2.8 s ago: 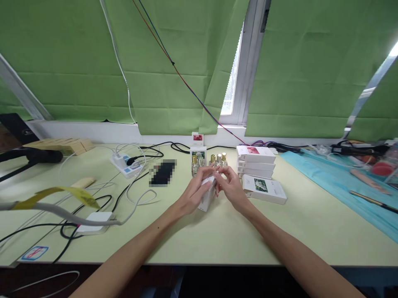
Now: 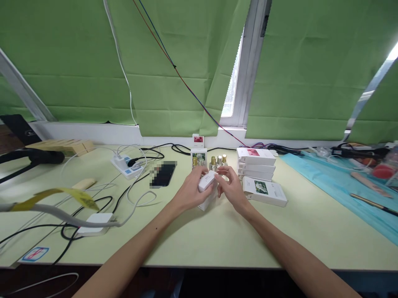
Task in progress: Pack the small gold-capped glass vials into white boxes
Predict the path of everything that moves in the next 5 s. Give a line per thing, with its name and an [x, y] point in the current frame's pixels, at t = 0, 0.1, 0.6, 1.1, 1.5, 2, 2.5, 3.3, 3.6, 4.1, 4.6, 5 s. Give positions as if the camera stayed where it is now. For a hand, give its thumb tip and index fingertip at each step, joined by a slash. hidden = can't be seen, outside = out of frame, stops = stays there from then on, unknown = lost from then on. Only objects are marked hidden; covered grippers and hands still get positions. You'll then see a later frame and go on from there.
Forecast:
white perfume box with green picture: [206, 190] [206, 189] [204, 193] [217, 196] [227, 183] [229, 179] [230, 176] [230, 176] [230, 176] [230, 175] [230, 175] [228, 170]
silver-capped glass vial: [219, 163] [219, 163] [219, 163] [219, 163] [219, 163] [219, 163] [219, 163] [217, 171] [218, 170] [216, 171] [213, 171] [212, 171]
gold-capped glass vial: [213, 164] [213, 164] [213, 164] [213, 164] [213, 164] [213, 164] [213, 164] [212, 170] [212, 171] [210, 171] [208, 172] [206, 172]
gold-capped glass vial: [225, 162] [225, 162] [225, 162] [225, 162] [225, 162] [225, 162] [225, 162] [225, 162] [222, 168] [221, 168] [218, 169] [218, 169]
left hand: [214, 184]/[210, 175] [212, 183]/[207, 177] [213, 187]/[212, 179] [220, 198]/[215, 174] [222, 199]/[218, 178] [222, 202]/[221, 181] [223, 204]/[222, 184] [221, 159]/[223, 156] [224, 160]/[225, 159] [224, 161]/[224, 163] [218, 161]/[219, 162] [216, 161]/[218, 162]
right hand: [215, 174]/[218, 171] [215, 175]/[217, 170] [211, 178]/[205, 175] [212, 188]/[213, 180] [218, 183]/[225, 168] [222, 183]/[226, 164] [225, 180]/[228, 161] [231, 179]/[228, 164] [231, 178]/[229, 165] [231, 179]/[230, 166] [232, 179]/[230, 165] [228, 173]/[225, 159]

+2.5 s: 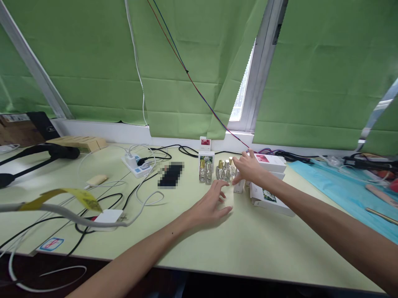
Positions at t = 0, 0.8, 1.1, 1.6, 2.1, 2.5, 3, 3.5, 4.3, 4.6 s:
white perfume box with green picture: [239, 180] [239, 181] [239, 180] [239, 180] [239, 180] [236, 174] [236, 171] [228, 164] [223, 161] [223, 161]
silver-capped glass vial: [226, 171] [226, 175] [226, 174] [225, 174] [221, 174] [220, 174] [220, 176] [220, 169] stops
left hand: [231, 209]/[231, 188] [229, 163]/[231, 159] [232, 163]/[233, 162] [231, 164]/[232, 166] [226, 164]/[227, 165] [224, 165]/[226, 166] [226, 159]/[228, 159] [233, 209]/[228, 213] [233, 211]/[228, 218] [235, 214]/[227, 221]
right hand: [232, 184]/[236, 165] [239, 183]/[236, 168] [239, 183]/[237, 169] [239, 183]/[238, 170] [240, 183]/[238, 169] [236, 177]/[232, 163] [235, 170]/[233, 163] [232, 160]/[223, 152] [224, 154]/[218, 146] [232, 158]/[228, 154]

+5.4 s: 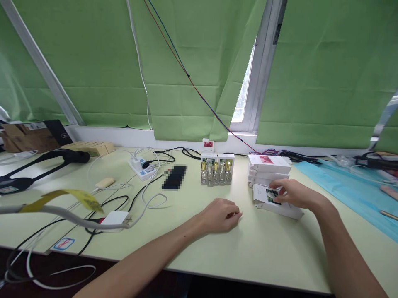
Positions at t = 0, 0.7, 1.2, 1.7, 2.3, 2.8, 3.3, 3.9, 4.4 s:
white perfume box with green picture: [277, 201] [261, 205] [241, 203] [236, 203] [232, 203] [226, 196] [225, 196] [222, 196] [219, 196]
left hand: [239, 216]/[227, 221] [238, 203]/[230, 213] [226, 189]/[220, 201] [227, 192]/[224, 196] [222, 185]/[227, 187] [216, 183]/[224, 187] [224, 183]/[221, 188] [216, 186]/[221, 179] [223, 182]/[220, 174]
right hand: [276, 199]/[269, 192] [256, 210]/[251, 192] [234, 205]/[234, 189] [226, 202]/[230, 178] [229, 191]/[232, 172] [231, 185]/[237, 179] [228, 186]/[239, 186] [225, 193]/[231, 185] [222, 200]/[219, 182]

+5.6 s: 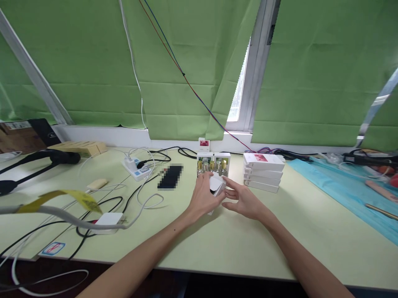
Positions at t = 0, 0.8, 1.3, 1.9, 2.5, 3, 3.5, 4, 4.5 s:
white perfume box with green picture: [215, 192] [223, 206] [228, 214] stops
silver-capped glass vial: [218, 167] [218, 167] [220, 171] [221, 172] [222, 172] [222, 175] [220, 179] [228, 182] [243, 189]
gold-capped glass vial: [224, 169] [224, 171] [225, 173] [227, 176] [229, 177] [229, 173] stops
left hand: [221, 192]/[215, 177] [233, 211]/[230, 195] [236, 222]/[237, 204] [239, 230]/[242, 210] [240, 230]/[242, 211] [240, 231]/[242, 209] [240, 232]/[242, 210] [238, 231]/[241, 210] [237, 228]/[240, 208]
right hand: [223, 206]/[220, 174] [228, 165]/[219, 163] [220, 165]/[216, 167] [221, 167]/[219, 165] [221, 166]/[221, 164] [219, 169]/[218, 166] [214, 171]/[217, 168] [225, 174]/[226, 172] [242, 178]/[242, 180]

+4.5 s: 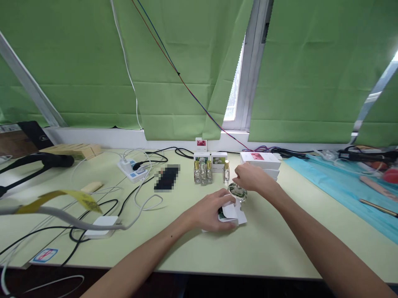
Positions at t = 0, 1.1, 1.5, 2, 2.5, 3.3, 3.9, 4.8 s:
white perfume box with green picture: [226, 215] [212, 192] [212, 191] [212, 191] [213, 192] [218, 199] stops
left hand: [235, 228]/[237, 208] [219, 194]/[216, 183] [220, 193]/[215, 179] [220, 193]/[215, 180] [221, 195]/[216, 181] [229, 205]/[225, 184] stops
right hand: [239, 178]/[239, 180] [237, 189]/[234, 175] [236, 191]/[233, 175] [235, 191]/[231, 175] [238, 183]/[241, 171] [235, 179]/[243, 172] [233, 182]/[242, 176] [230, 184]/[240, 178]

